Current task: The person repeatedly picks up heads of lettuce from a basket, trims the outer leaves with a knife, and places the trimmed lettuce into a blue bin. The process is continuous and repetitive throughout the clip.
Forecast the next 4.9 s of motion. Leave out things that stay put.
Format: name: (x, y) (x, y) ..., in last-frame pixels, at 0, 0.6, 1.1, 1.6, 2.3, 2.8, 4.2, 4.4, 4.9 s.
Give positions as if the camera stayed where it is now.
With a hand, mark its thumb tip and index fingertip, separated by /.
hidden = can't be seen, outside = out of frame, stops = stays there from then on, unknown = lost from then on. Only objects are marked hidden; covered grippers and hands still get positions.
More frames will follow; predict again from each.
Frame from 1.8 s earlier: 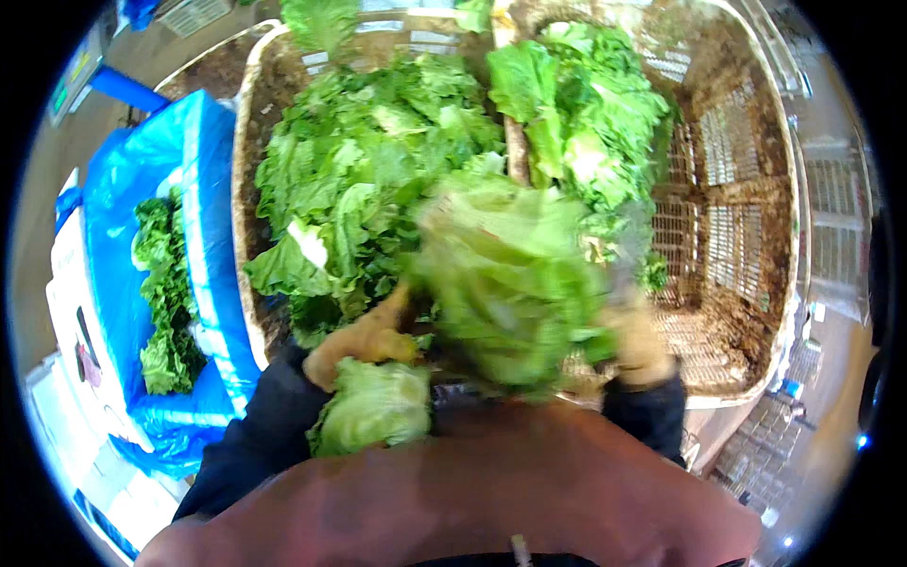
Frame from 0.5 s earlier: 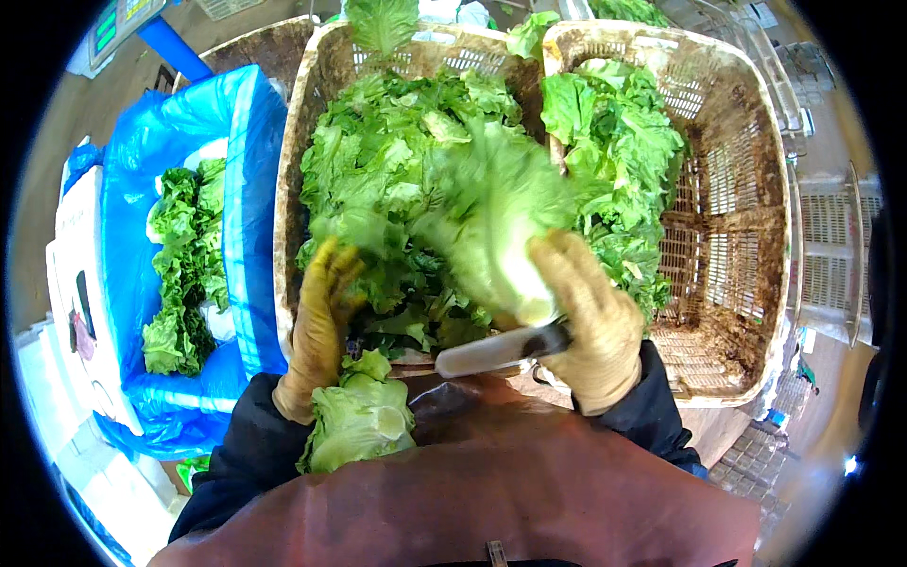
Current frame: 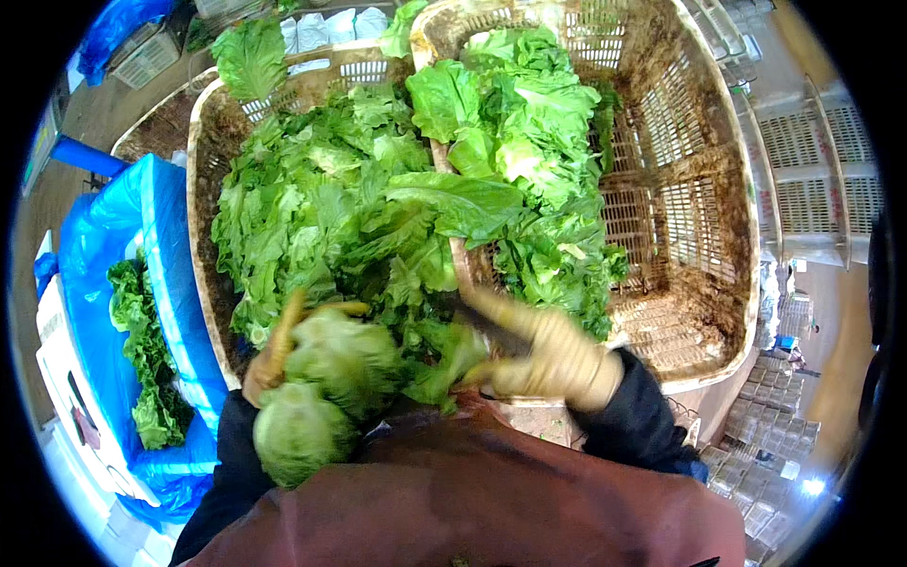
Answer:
knife: (485, 326) (576, 175) (464, 293) (428, 207) (346, 402) (421, 178) (227, 399) (190, 342) (327, 340)
head of lettuce: (302, 432) (282, 480) (292, 480) (280, 512) (269, 510) (270, 516) (247, 533) (172, 515) (142, 332)
head of lettuce: (344, 361) (350, 418) (361, 427) (335, 467) (330, 471) (332, 476) (254, 474) (138, 451) (126, 282)
head of lettuce: (536, 149) (523, 165) (319, 270) (331, 354) (318, 359) (337, 366) (241, 420) (108, 381) (122, 233)
left hand: (307, 296)/(363, 305) (363, 334)/(399, 332) (346, 370)/(345, 304) (328, 434)/(324, 324) (331, 450)/(333, 334) (336, 453)/(323, 321) (229, 401)/(233, 344) (93, 368)/(99, 327) (113, 241)/(101, 233)
right hand: (474, 378)/(460, 303) (589, 202)/(589, 175) (468, 288)/(421, 251) (421, 285)/(413, 250) (376, 357)/(312, 303) (432, 220)/(366, 156) (260, 470)/(202, 378) (189, 413)/(185, 333) (297, 383)/(305, 366)

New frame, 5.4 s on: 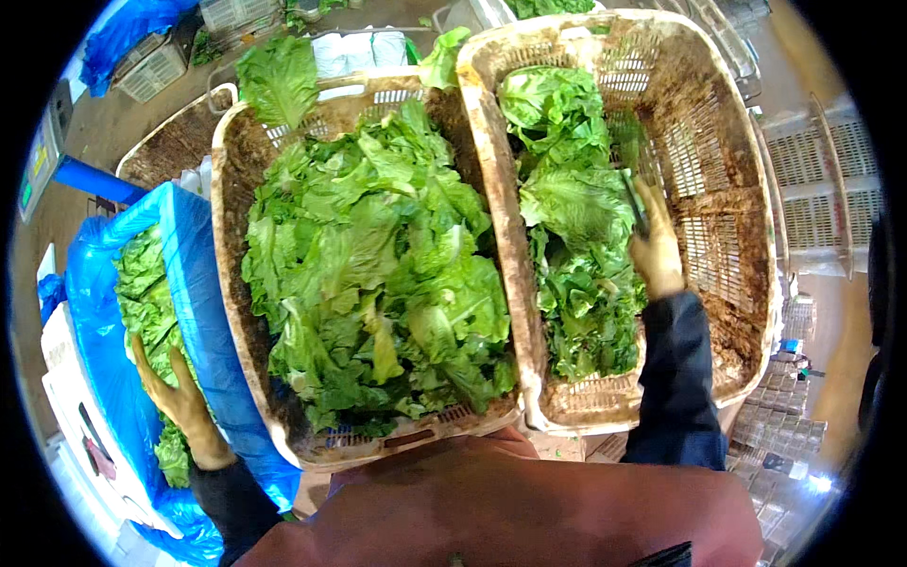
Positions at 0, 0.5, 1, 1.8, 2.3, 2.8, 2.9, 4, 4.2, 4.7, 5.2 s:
knife: (635, 204) (715, 233) (680, 227) (556, 213) (428, 334) (406, 383) (428, 387) (534, 290) (393, 431) (439, 356) (482, 363)
head of lettuce: (578, 203) (574, 228) (403, 443) (438, 438) (261, 436) (215, 406) (213, 404) (192, 444) stops
head of lettuce: hidden hidden hidden hidden hidden hidden hidden (360, 308) (352, 422) (321, 433) (363, 448)
left hand: (168, 350)/(135, 334) (493, 379)/(480, 313) (388, 515)/(396, 420) (440, 472)/(420, 379) (238, 474)/(198, 395) (249, 420)/(214, 380) (243, 417)/(208, 381) (341, 355)/(336, 286) (363, 482)/(325, 371) (336, 478)/(278, 394) (296, 475)/(209, 403)
right hand: (645, 230)/(639, 183) (652, 248)/(659, 220) (490, 341)/(445, 316) (464, 337)/(466, 266) (408, 381)/(394, 356) (382, 423)/(378, 399) (396, 430)/(389, 405) (519, 336)/(486, 324) (441, 369)/(389, 351) (422, 381)/(385, 318) (441, 428)/(424, 358)

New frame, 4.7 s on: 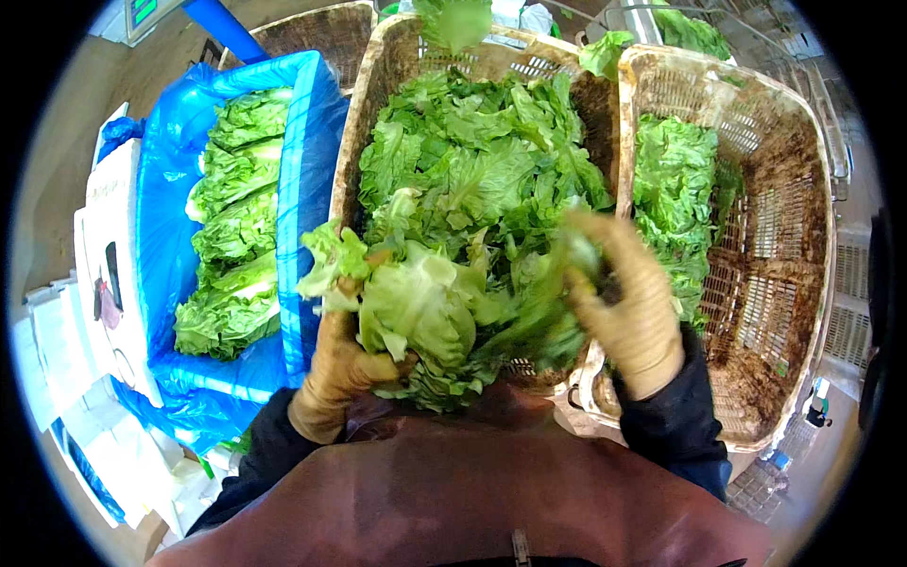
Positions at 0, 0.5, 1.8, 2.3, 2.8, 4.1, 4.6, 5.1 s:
knife: (592, 269) (604, 301) (476, 252) (531, 320) (713, 150) (540, 341) (600, 272) (555, 243)
head of lettuce: (422, 315) (488, 332) (243, 337) (227, 319) hidden (250, 348) stops
head of lettuce: (675, 160) (675, 160) (675, 160) (675, 160) (662, 163) (451, 355) (476, 324) (456, 355)
left hand: (420, 365)/(392, 261) (380, 346)/(308, 242) (258, 355)/(259, 295) (271, 300)/(263, 260) (371, 300)/(359, 260) (419, 356)/(444, 301) (314, 274)/(303, 243) (413, 340)/(477, 278)
right hand: (560, 291)/(565, 216) (542, 351)/(552, 280) (431, 286)/(441, 255) (496, 352)/(484, 334) (695, 170)/(699, 158) (518, 355)/(526, 326) (533, 337)/(540, 262) (536, 330)/(528, 284)

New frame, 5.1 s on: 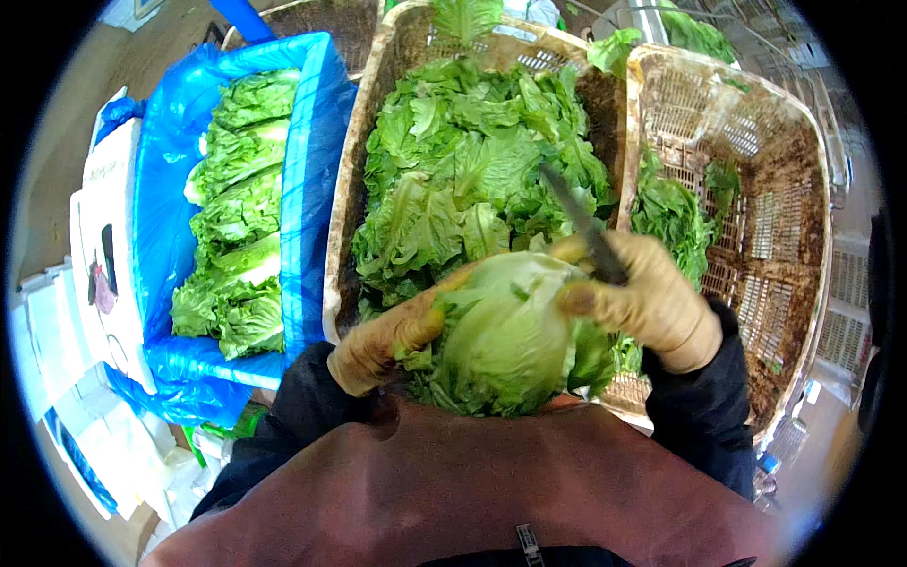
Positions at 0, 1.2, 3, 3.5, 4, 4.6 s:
knife: (584, 227) (406, 227) (599, 287) (590, 302) (534, 315) (609, 221)
head of lettuce: (503, 333) (191, 275) stops
head of lettuce: (669, 220) (669, 220) (486, 351) (479, 334) (479, 338) (522, 289)
left hand: (440, 321)/(495, 262) (160, 273)/(145, 296) (459, 411)/(446, 299) (460, 330)/(473, 286) (419, 238)/(463, 206) (486, 236)/(475, 218)
right hand: (567, 314)/(551, 269) (360, 290)/(367, 244) (572, 292)/(582, 259) (548, 344)/(548, 232) (532, 355)/(541, 281) (592, 267)/(547, 241)

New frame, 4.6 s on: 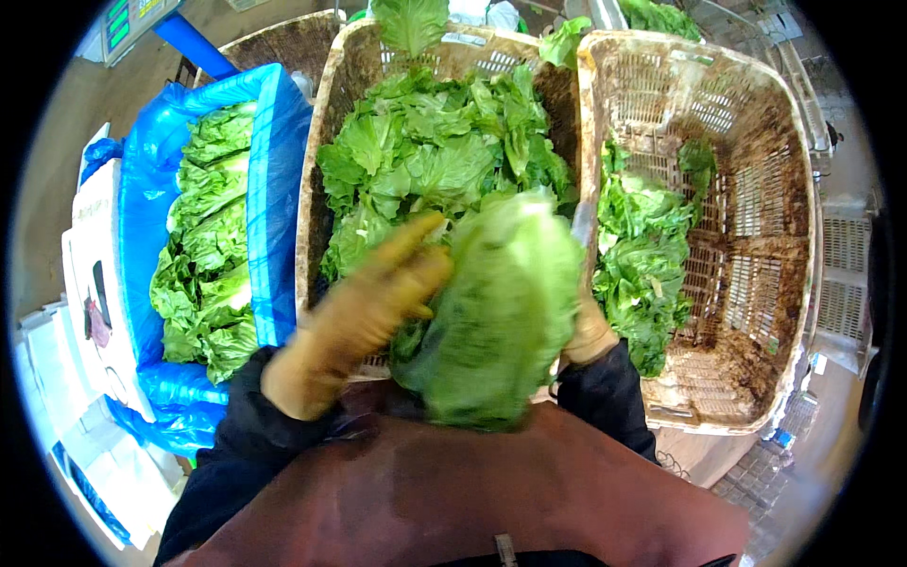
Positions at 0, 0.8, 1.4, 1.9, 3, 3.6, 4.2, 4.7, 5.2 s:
knife: (582, 234) (554, 174) (201, 199) (340, 225) (690, 191) (575, 212) (585, 208) (506, 276) (521, 246)
head of lettuce: (176, 281) (176, 281) (177, 296) stops
head of lettuce: (496, 305) (337, 278) (189, 239) (166, 244) stops
head of lettuce: (642, 220) hidden hidden hidden (664, 177) (462, 256) (443, 314) (449, 335) (451, 294)
left hand: (441, 250)/(440, 233) (351, 292)/(356, 225) (214, 285)/(195, 268) (163, 302)/(139, 302) (474, 252)/(469, 216) (449, 303)/(433, 217) (438, 369)/(409, 275) (429, 386)/(426, 297) (428, 306)/(427, 238)
right hand: (562, 282)/(520, 256) (502, 234)/(519, 161) (203, 219)/(201, 203) (321, 274)/(325, 258) (683, 209)/(692, 186) (591, 248)/(588, 197) (561, 241)/(555, 226) (558, 258)/(525, 226) (495, 291)/(490, 261)

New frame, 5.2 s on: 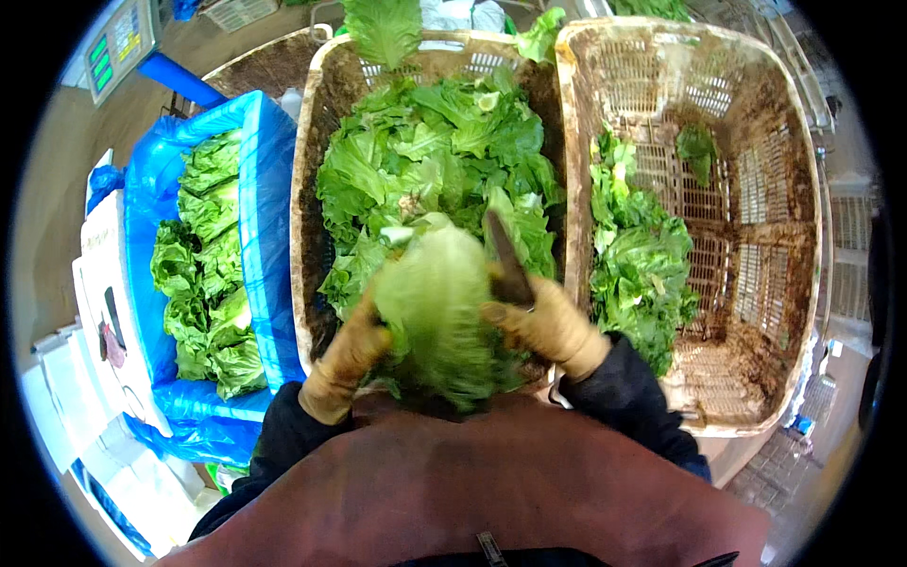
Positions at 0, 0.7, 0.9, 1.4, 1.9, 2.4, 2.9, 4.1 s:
knife: (507, 262) (486, 168) (391, 252) (470, 296) (670, 220) (705, 276) (485, 290) (519, 310)
head of lettuce: (439, 309) (307, 327) (185, 371) (192, 368) (185, 367) stops
head of lettuce: (642, 269) (642, 269) (642, 269) (642, 269) (628, 268) (591, 251) (418, 375) (389, 349)
left hand: (410, 325)/(415, 256) (264, 339)/(268, 299) (152, 369)/(163, 348) (173, 367)/(157, 368) (271, 296)/(246, 266) (546, 312)/(549, 232) (408, 447)/(394, 328) (376, 350)/(374, 276)
right hand: (480, 308)/(479, 277) (452, 233)/(451, 216) (378, 303)/(374, 282) (442, 340)/(427, 325) (652, 243)/(660, 225) (649, 309)/(656, 282) (534, 262)/(516, 246) (501, 361)/(499, 320)

